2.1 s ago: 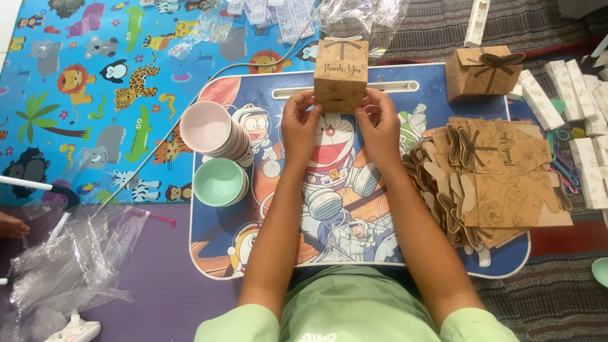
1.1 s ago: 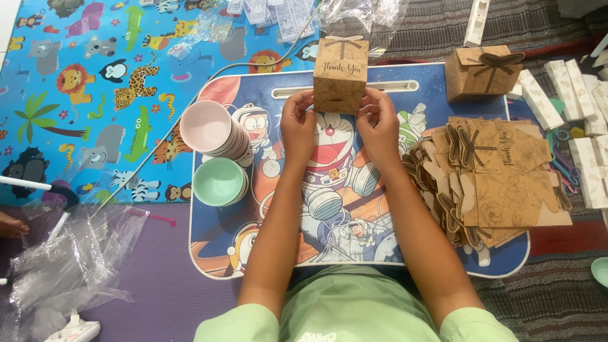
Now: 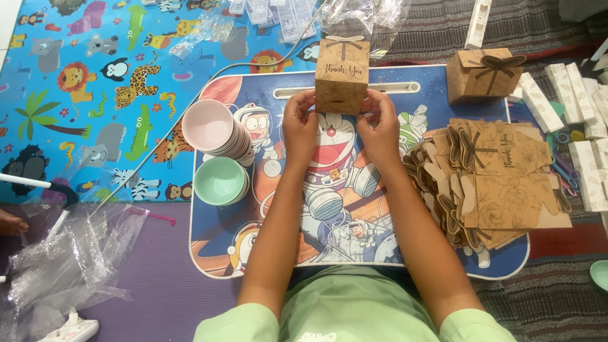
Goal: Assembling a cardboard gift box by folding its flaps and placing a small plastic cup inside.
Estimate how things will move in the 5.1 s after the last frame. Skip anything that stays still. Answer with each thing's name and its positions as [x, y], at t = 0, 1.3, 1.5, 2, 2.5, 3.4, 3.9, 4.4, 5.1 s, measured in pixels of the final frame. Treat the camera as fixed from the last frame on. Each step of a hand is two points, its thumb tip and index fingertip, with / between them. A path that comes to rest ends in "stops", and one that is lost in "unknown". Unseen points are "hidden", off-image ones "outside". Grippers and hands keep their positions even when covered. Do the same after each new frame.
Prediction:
brown cardboard gift box: [342, 77] [327, 82] [325, 82] [330, 84] [347, 84] [347, 82] [350, 91] [345, 103] [347, 104]
left hand: [314, 115]/[314, 93] [313, 101]/[302, 107] [309, 101]/[300, 111] [317, 113]/[300, 93] [337, 116]/[302, 83] [323, 109]/[302, 84] [321, 104]/[308, 85] [320, 102]/[308, 87] [309, 102]/[303, 88]
right hand: [361, 118]/[364, 91] [345, 117]/[353, 97] [347, 115]/[352, 98] [360, 111]/[356, 92] [368, 110]/[377, 81] [359, 106]/[374, 85] [375, 102]/[382, 90] [382, 101]/[372, 90] [390, 100]/[388, 86]

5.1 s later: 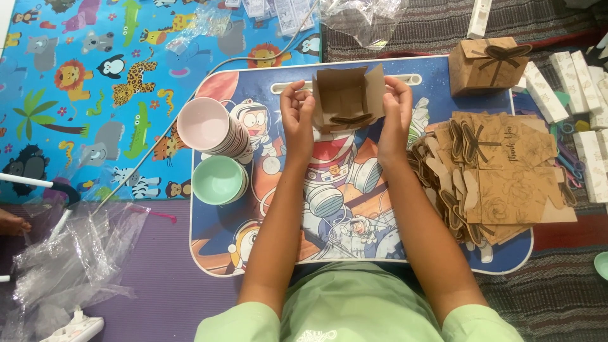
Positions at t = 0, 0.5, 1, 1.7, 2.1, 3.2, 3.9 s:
left hand: [307, 98]/[301, 83] [303, 106]/[293, 87] [310, 102]/[310, 91] [316, 98]/[316, 93] [326, 102]/[315, 94] [316, 111]/[314, 96] [317, 111]/[313, 96]
right hand: [390, 94]/[388, 80] [385, 100]/[398, 82] [380, 100]/[380, 91] [363, 96]/[366, 98] [355, 104]/[371, 92] [363, 111]/[368, 89] [359, 113]/[364, 91]

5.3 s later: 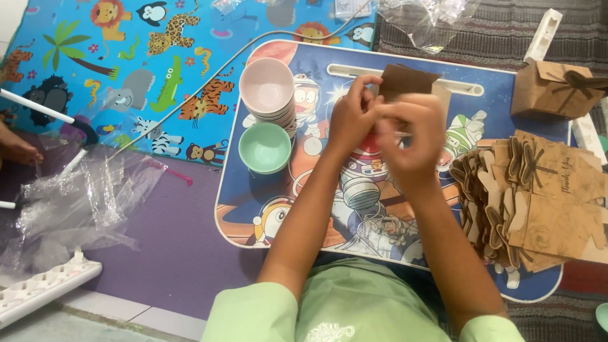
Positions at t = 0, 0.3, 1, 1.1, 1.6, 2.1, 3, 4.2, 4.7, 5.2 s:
brown cardboard gift box: [410, 90] [408, 105] [405, 105] [406, 106] [405, 106] [411, 107] [407, 103] [408, 103] [408, 104] [407, 111]
small pink plastic cup: [266, 85] [266, 85] [263, 94] [263, 94] [262, 94] [287, 81] [415, 109] [405, 136] [459, 108] [423, 113]
left hand: [378, 105]/[377, 85] [352, 95]/[341, 75] [376, 104]/[376, 88] [376, 105]/[376, 89] [376, 105]/[376, 89] [376, 111]/[369, 101] [381, 107]/[386, 86] [378, 108]/[383, 86] [377, 111]/[387, 89] [380, 117]/[387, 98]
right hand: [383, 118]/[385, 108] [294, 121]/[288, 109] [279, 108]/[274, 120] [276, 108]/[275, 120] [274, 107]/[274, 120] [301, 104]/[293, 110] [434, 131]/[427, 126] [437, 145]/[427, 137] [483, 132]/[479, 123] [447, 132]/[440, 120]

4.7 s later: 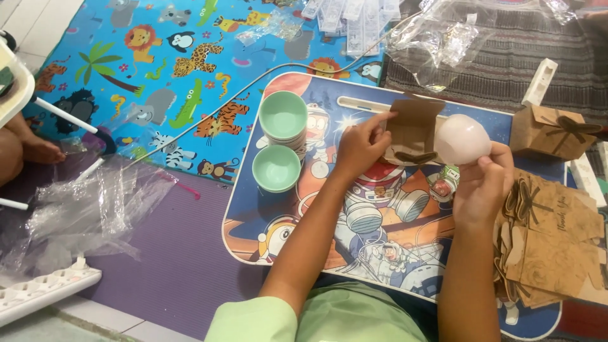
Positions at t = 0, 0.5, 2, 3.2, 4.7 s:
brown cardboard gift box: [414, 131] [413, 138] [414, 140] [413, 144] [411, 148]
small pink plastic cup: [462, 140] [427, 141] [416, 141] [409, 147] [409, 150]
right hand: [483, 164]/[480, 155] [449, 161]/[443, 149] [431, 155]/[425, 149] [432, 159]/[423, 161] [408, 167]/[412, 160]

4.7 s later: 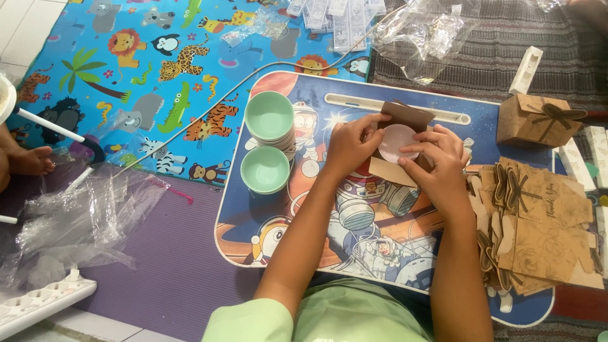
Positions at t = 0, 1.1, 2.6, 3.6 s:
right hand: [398, 160]/[401, 153] [393, 162]/[391, 164] [404, 151]/[407, 142] [407, 155]/[403, 146]

